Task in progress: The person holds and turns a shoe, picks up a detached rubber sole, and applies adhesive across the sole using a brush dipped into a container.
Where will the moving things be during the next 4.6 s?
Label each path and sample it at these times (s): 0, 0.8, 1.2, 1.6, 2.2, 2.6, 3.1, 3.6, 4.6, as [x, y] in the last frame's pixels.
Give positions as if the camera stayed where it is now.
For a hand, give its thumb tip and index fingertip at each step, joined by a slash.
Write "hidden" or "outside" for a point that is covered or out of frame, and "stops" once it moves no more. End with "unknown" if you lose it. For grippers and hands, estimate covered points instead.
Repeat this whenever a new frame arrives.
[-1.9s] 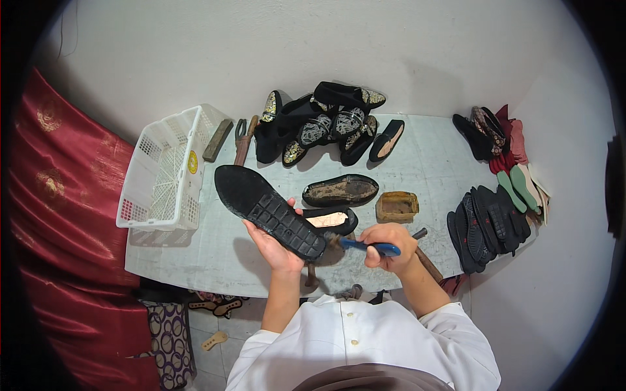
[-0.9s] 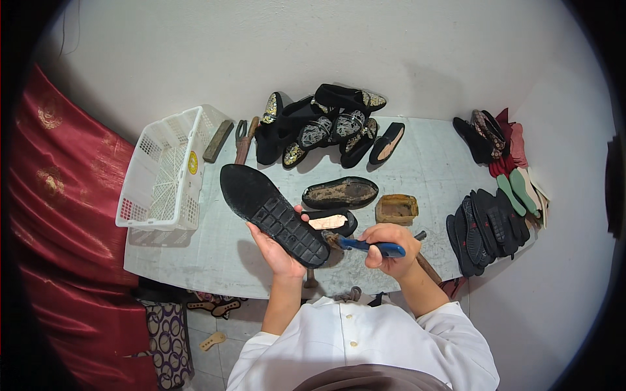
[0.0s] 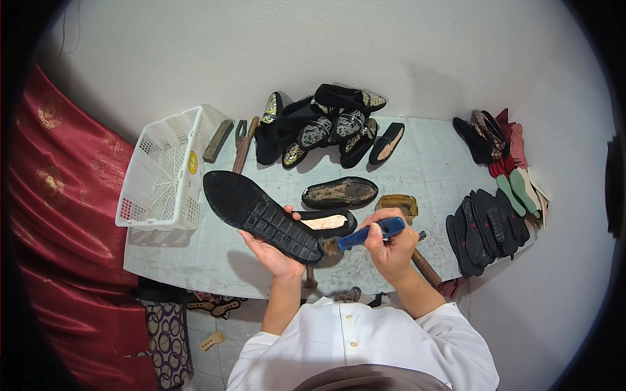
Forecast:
black rubber shoe sole: [261, 216] [261, 216] [257, 217] [263, 214] [265, 215] [268, 215] [274, 215] [298, 207] [287, 207]
blue-handled glue brush: [363, 236] [351, 259] [365, 238] [356, 258] [357, 264] [358, 262] [354, 276] [345, 253] [356, 256]
left hand: [238, 231]/[264, 202] [238, 231]/[265, 202] [233, 232]/[258, 202] [241, 226]/[268, 201] [241, 226]/[269, 202] [243, 225]/[269, 199] [247, 224]/[279, 203] [270, 217]/[312, 204] [262, 222]/[304, 206]
right hand: [362, 227]/[368, 222] [347, 256]/[354, 250] [361, 238]/[369, 232] [359, 273]/[358, 258] [365, 279]/[358, 267] [368, 278]/[359, 270] [372, 283]/[357, 276] [358, 277]/[351, 267] [367, 278]/[365, 265]

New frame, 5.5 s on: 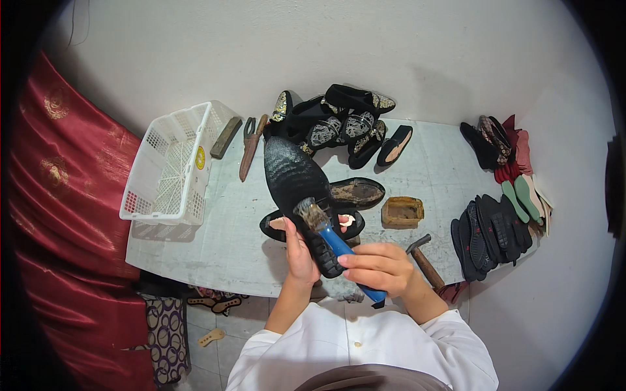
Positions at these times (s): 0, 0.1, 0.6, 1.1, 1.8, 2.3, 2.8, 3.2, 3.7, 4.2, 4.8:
black rubber shoe sole: [304, 201] [299, 203] [299, 203] [302, 203] [326, 209] stops
blue-handled glue brush: [340, 248] [348, 267] [344, 265] [346, 269] [380, 247] [374, 205] [397, 185] [387, 193] [375, 187] [378, 192] [379, 200]
left hand: [279, 219]/[326, 208] [276, 218]/[321, 206] [274, 216]/[317, 203] [277, 216]/[320, 205] [295, 223]/[341, 219] [302, 223]/[344, 217] [302, 223]/[341, 215] [301, 222]/[341, 216] [297, 221]/[340, 215] [301, 220]/[336, 212] [303, 221]/[335, 210]
right hand: [354, 278]/[349, 270] [358, 287]/[351, 280] [357, 285]/[348, 279] [363, 288]/[352, 281] [384, 278]/[385, 270] [376, 235]/[381, 218] [404, 217]/[406, 198] [401, 230]/[403, 203] [386, 221]/[390, 198] [382, 227]/[384, 205] [377, 230]/[379, 215]

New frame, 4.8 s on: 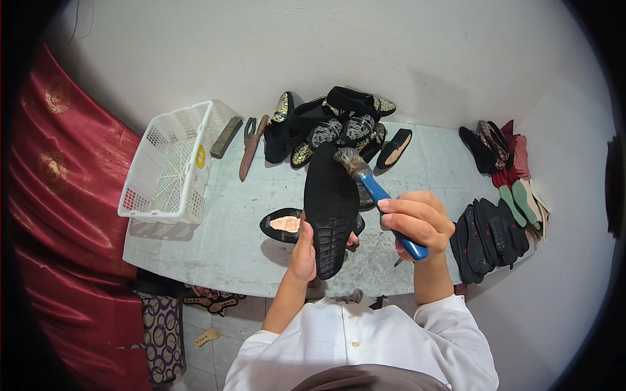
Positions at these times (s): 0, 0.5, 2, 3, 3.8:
black rubber shoe sole: [331, 208] [331, 209] [308, 205] [285, 208] [291, 209]
blue-handled glue brush: [381, 200] [373, 200] [366, 229] [342, 260] [341, 257]
left hand: [304, 221]/[336, 211] [304, 222]/[332, 209] [282, 217]/[321, 209] [261, 216]/[296, 201] [267, 217]/[300, 199]
right hand: [379, 230]/[382, 215] [372, 237]/[372, 221] [373, 247]/[372, 236] [355, 282]/[343, 272] [354, 284]/[344, 270]

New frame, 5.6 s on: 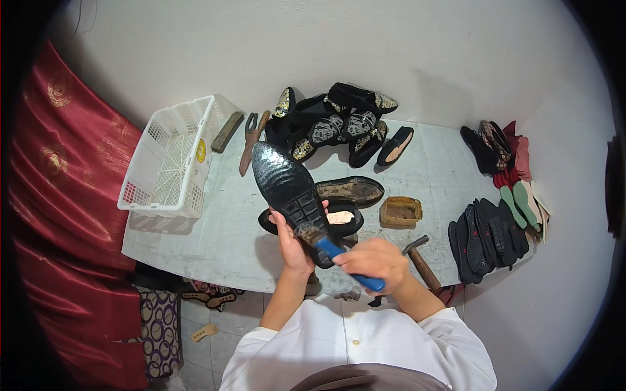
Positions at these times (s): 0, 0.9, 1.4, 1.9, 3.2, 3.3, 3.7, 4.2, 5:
black rubber shoe sole: [294, 201] [301, 199] [305, 204] [296, 203] [281, 204] [282, 204] [280, 202] [277, 206] [273, 206]
blue-handled glue brush: [339, 256] [340, 244] [358, 229] [360, 228] [354, 238] [353, 247] [355, 247] [344, 273] [341, 271]
left hand: [269, 213]/[300, 194] [279, 212]/[302, 193] [278, 214]/[305, 196] [273, 214]/[301, 197] [254, 212]/[287, 193] [256, 211]/[289, 193] [255, 211]/[288, 193] [251, 213]/[281, 193] [248, 217]/[278, 195]
right hand: [355, 266]/[349, 255] [353, 263]/[348, 251] [361, 251]/[358, 239] [368, 248]/[365, 236] [364, 262]/[358, 250] [365, 268]/[359, 254] [367, 272]/[361, 256] [359, 285]/[353, 278] [357, 286]/[350, 274]

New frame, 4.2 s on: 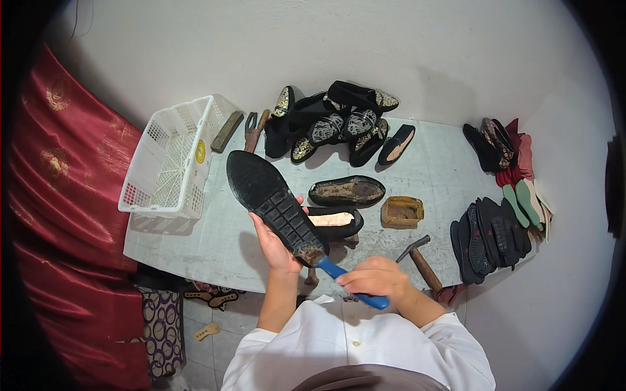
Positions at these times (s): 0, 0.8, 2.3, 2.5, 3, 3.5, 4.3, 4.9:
black rubber shoe sole: [275, 207] [271, 208] [267, 210] [265, 211] [263, 210] [262, 210] [262, 212] [314, 204]
blue-handled glue brush: [342, 277] [338, 275] [359, 251] [358, 262] [354, 264] [353, 265] [357, 256] [347, 264]
left hand: [249, 215]/[279, 194] [246, 219]/[277, 197] [242, 219]/[271, 197] [240, 219]/[268, 196] [239, 222]/[268, 197] [238, 223]/[266, 198] [238, 223]/[266, 198] [283, 214]/[321, 203]
right hand: [358, 288]/[351, 281] [355, 290]/[348, 277] [368, 268]/[363, 258] [367, 280]/[362, 273] [359, 282]/[354, 275] [362, 281]/[355, 272] [368, 271]/[362, 261] [362, 274]/[350, 266]

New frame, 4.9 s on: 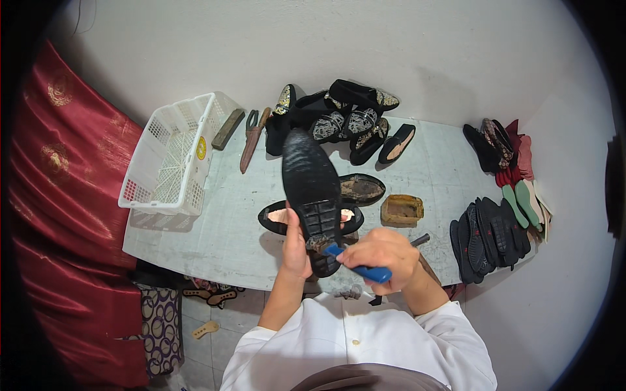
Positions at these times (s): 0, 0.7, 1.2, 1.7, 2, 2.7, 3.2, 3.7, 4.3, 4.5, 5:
black rubber shoe sole: [315, 200] [313, 199] [327, 208] [298, 201] [298, 204] [308, 201] [306, 200] [299, 202] stops
blue-handled glue brush: [348, 259] [344, 253] [369, 196] [376, 249] [435, 207] [347, 244] [347, 245] [336, 246] [359, 238] [335, 257] [338, 247]
left hand: [285, 210]/[322, 200] [282, 210]/[326, 205] [300, 215]/[319, 197] [274, 208]/[309, 195] [271, 207]/[305, 192] [288, 213]/[308, 194] [288, 213]/[304, 193] [284, 214]/[300, 191] [274, 214]/[309, 197] [278, 213]/[312, 196] [280, 214]/[300, 193]
right hand: [363, 270]/[351, 261] [347, 271]/[346, 269] [370, 225]/[380, 215] [390, 264]/[384, 254] [453, 224]/[449, 212] [351, 270]/[349, 253] [352, 271]/[349, 255] [342, 272]/[336, 263] [367, 259]/[364, 250] [342, 280]/[335, 272] [341, 274]/[336, 266]

